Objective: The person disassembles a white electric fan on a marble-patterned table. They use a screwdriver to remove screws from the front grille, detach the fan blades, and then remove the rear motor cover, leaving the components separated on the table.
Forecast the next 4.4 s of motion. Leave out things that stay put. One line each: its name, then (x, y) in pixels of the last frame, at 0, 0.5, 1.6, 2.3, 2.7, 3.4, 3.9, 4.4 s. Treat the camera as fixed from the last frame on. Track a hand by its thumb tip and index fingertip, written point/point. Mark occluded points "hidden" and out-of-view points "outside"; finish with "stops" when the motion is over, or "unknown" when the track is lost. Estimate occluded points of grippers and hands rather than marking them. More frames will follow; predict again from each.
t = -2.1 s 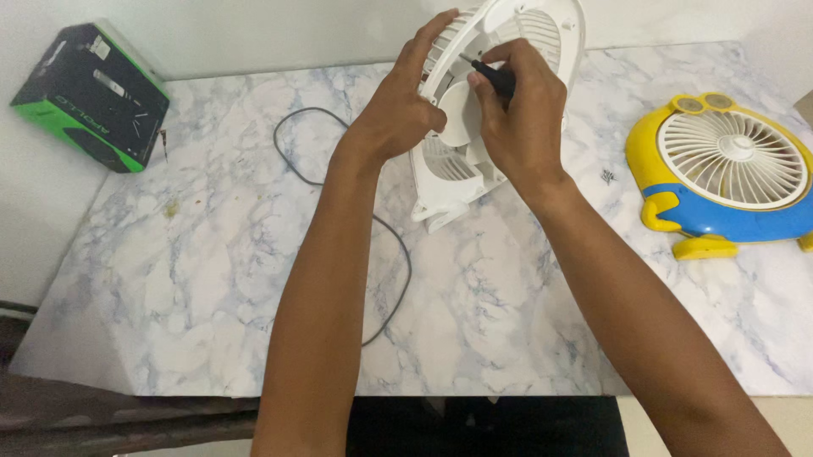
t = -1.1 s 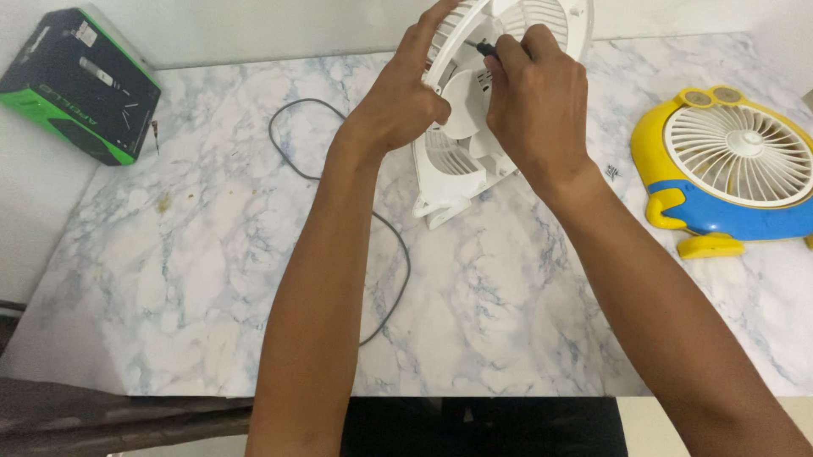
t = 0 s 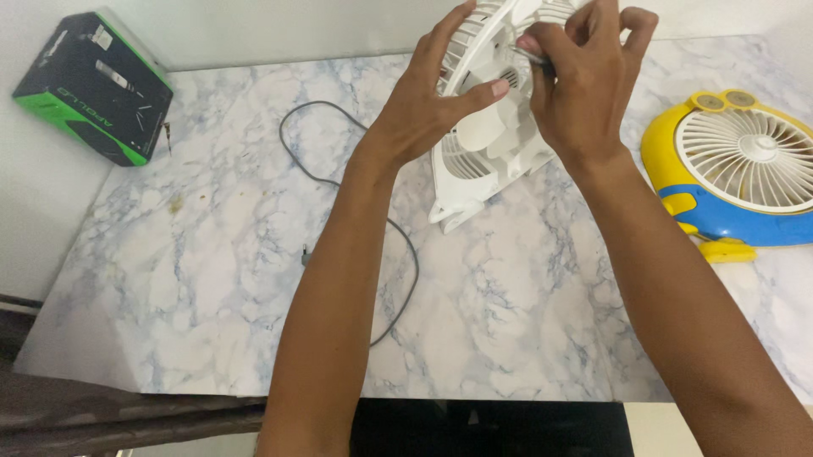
white three-blade fan propeller: (493, 117) (493, 117) (493, 117) (493, 117) (493, 117) (493, 117) (493, 117) (542, 112)
black-handled screwdriver: (541, 61) (536, 96) (500, 61) (510, 66) (519, 63) (556, 64) (554, 137) (556, 141)
left hand: (504, 93)/(468, 5) (497, 83)/(471, 6) (488, 66)/(475, 8) (479, 61)/(472, 7) (483, 66)/(476, 7) (484, 69)/(473, 9) (487, 67)/(470, 5) (475, 95)/(475, 2)
right hand: (533, 52)/(532, 46) (519, 95)/(525, 90) (499, 62)/(510, 52) (481, 62)/(514, 37) (485, 68)/(525, 39) (528, 51)/(546, 28) (499, 120)/(550, 54) (511, 130)/(537, 96)

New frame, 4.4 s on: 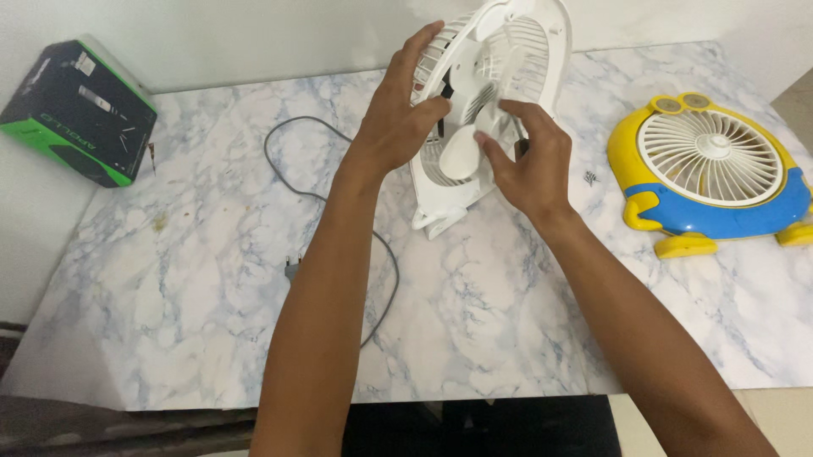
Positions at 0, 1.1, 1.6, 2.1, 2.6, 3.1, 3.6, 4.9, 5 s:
white fan housing with rear grille: (486, 108) (494, 126) (502, 125) (526, 138) (527, 133) (529, 135) (533, 132) (457, 105) (465, 101)
white three-blade fan propeller: (484, 122) (532, 100) (549, 100) hidden hidden hidden hidden (486, 110) (486, 110)
black-handled screwdriver: (522, 146) (542, 124) hidden hidden hidden hidden hidden (535, 195) (531, 184)
left hand: (443, 106)/(437, 19) (474, 186)/(433, 72) (485, 181)/(440, 82) (500, 225)/(450, 103) (498, 223)/(444, 109) (499, 221)/(446, 110) (504, 219)/(448, 104) (447, 153)/(397, 83) (452, 160)/(409, 72)
right hand: (479, 137)/(501, 105) (506, 127)/(503, 113) (512, 126)/(506, 119) (547, 147)/(535, 120) (539, 130)/(529, 125) (536, 145)/(528, 121) (531, 152)/(528, 120) (533, 164)/(527, 159) (524, 176)/(521, 170)

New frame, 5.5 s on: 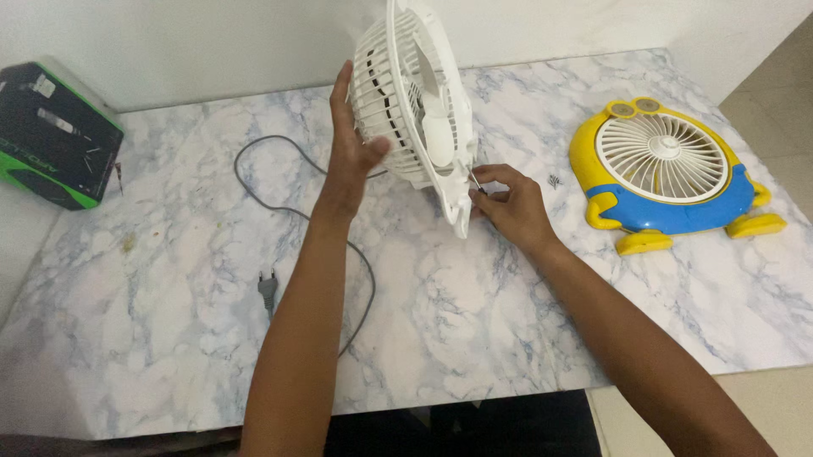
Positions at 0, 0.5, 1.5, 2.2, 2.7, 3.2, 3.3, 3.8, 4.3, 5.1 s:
white fan housing with rear grille: (413, 108) (433, 123) (420, 128) (415, 132) (415, 132) (415, 132) (415, 132) (415, 132) (415, 132) (433, 133)
white three-blade fan propeller: (434, 117) (434, 117) (434, 117) (417, 149) (414, 153) (414, 154) (415, 154) (414, 154) (416, 158) (437, 151)
black-handled screwdriver: (483, 192) (509, 190) hidden (541, 214) stops
left hand: (395, 146)/(346, 66) (359, 137)/(367, 58) (421, 194)/(396, 153) (418, 160)/(400, 144) (413, 163)/(399, 147) (414, 165)/(402, 151) (414, 166)/(402, 151) (413, 164)/(399, 147) (411, 172)/(402, 153) (333, 180)/(308, 158)
right hand: (474, 193)/(475, 180) (495, 184)/(498, 180) (527, 177)/(538, 145) (422, 161)/(426, 138) (423, 163)/(427, 144) (423, 164)/(427, 145) (422, 164)/(427, 147) (422, 165)/(427, 147) (425, 166)/(429, 149) (417, 167)/(448, 135)

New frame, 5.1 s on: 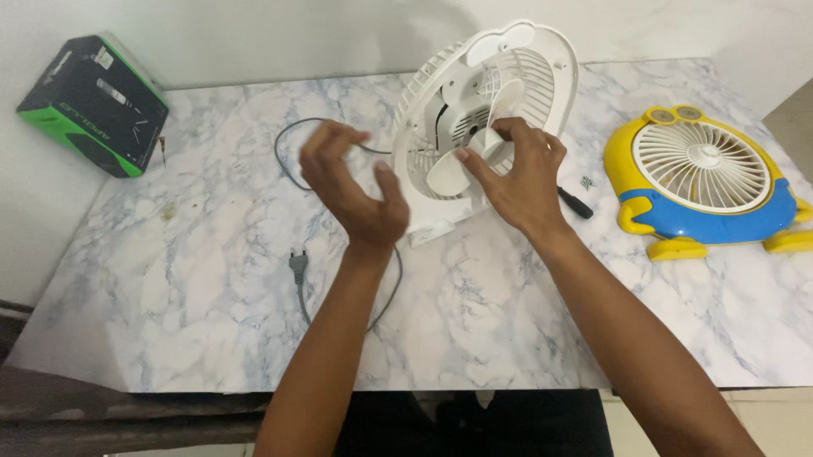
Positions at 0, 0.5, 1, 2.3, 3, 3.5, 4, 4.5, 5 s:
white fan housing with rear grille: (480, 124) (466, 125) (459, 130) (461, 135) (466, 139) (473, 137) (482, 137) (460, 137) (472, 143)
white three-blade fan propeller: (484, 142) (497, 124) (497, 121) (513, 123) hidden hidden hidden hidden hidden
left hand: (382, 162)/(361, 139) (389, 130)/(390, 90) (419, 156)/(410, 85) (469, 201)/(449, 147) (473, 231)/(400, 123) (473, 232)/(409, 123) (471, 228)/(410, 120) (464, 228)/(411, 125) (466, 233)/(415, 126)
right hand: (460, 157)/(492, 129) (468, 139)/(476, 124) (460, 147)/(462, 111) (472, 159)/(462, 135) (467, 165)/(481, 70) (482, 164)/(479, 133) (489, 157)/(482, 140) (469, 171)/(470, 127) (476, 164)/(476, 139)

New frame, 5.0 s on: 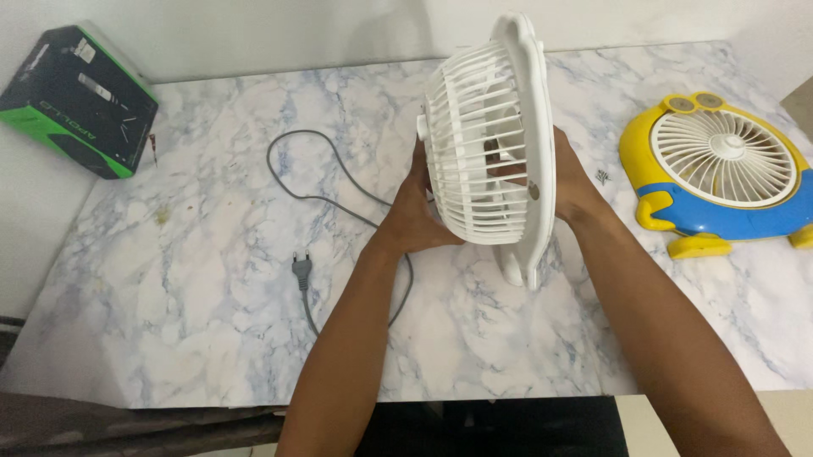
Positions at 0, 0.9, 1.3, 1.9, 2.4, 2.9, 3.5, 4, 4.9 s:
white fan housing with rear grille: (489, 146) (484, 126) (481, 111) (467, 111) (471, 109) (472, 112) (473, 117) (467, 104) (468, 106)
white three-blade fan propeller: hidden (510, 133) (483, 131) (466, 141) (474, 140) (473, 142) (471, 145) (468, 133) (466, 140)
left hand: (481, 240)/(424, 126) (458, 209)/(426, 134) (315, 166)/(314, 150) (459, 161)/(446, 172) (463, 152)/(452, 142) (462, 153)/(445, 139) (460, 153)/(447, 139) (463, 141)/(450, 133) (448, 136)/(449, 131)
right hand: (491, 167)/(490, 140) (484, 169)/(525, 103) (505, 146)/(498, 122) (481, 152)/(476, 138) (483, 150)/(481, 139) (485, 148)/(483, 140) (485, 151)/(485, 141) (479, 136)/(476, 130) (484, 133)/(480, 131)

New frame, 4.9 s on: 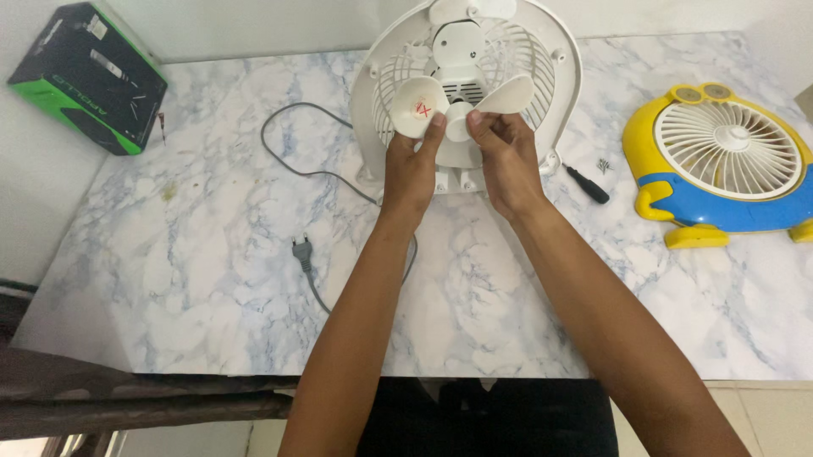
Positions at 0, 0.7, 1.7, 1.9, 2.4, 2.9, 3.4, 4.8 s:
white fan housing with rear grille: (465, 89) (467, 93) (460, 61) stops
white three-blade fan propeller: (459, 122) (460, 125) (469, 142) (461, 146) (452, 163) (504, 171) (635, 155) (660, 110)
left hand: (440, 117)/(444, 113) (441, 121)/(446, 118) (404, 112)/(404, 100) (410, 127)/(400, 110) (437, 156)/(441, 146) (486, 185)/(486, 160) (600, 178)/(602, 161) (600, 118)/(605, 131)
right hand: (476, 114)/(473, 113) (479, 119)/(470, 115) (477, 130)/(465, 137) (475, 159)/(464, 130) (478, 178)/(456, 154) (533, 168)/(540, 140) (671, 157)/(681, 131) (663, 165)/(672, 155)

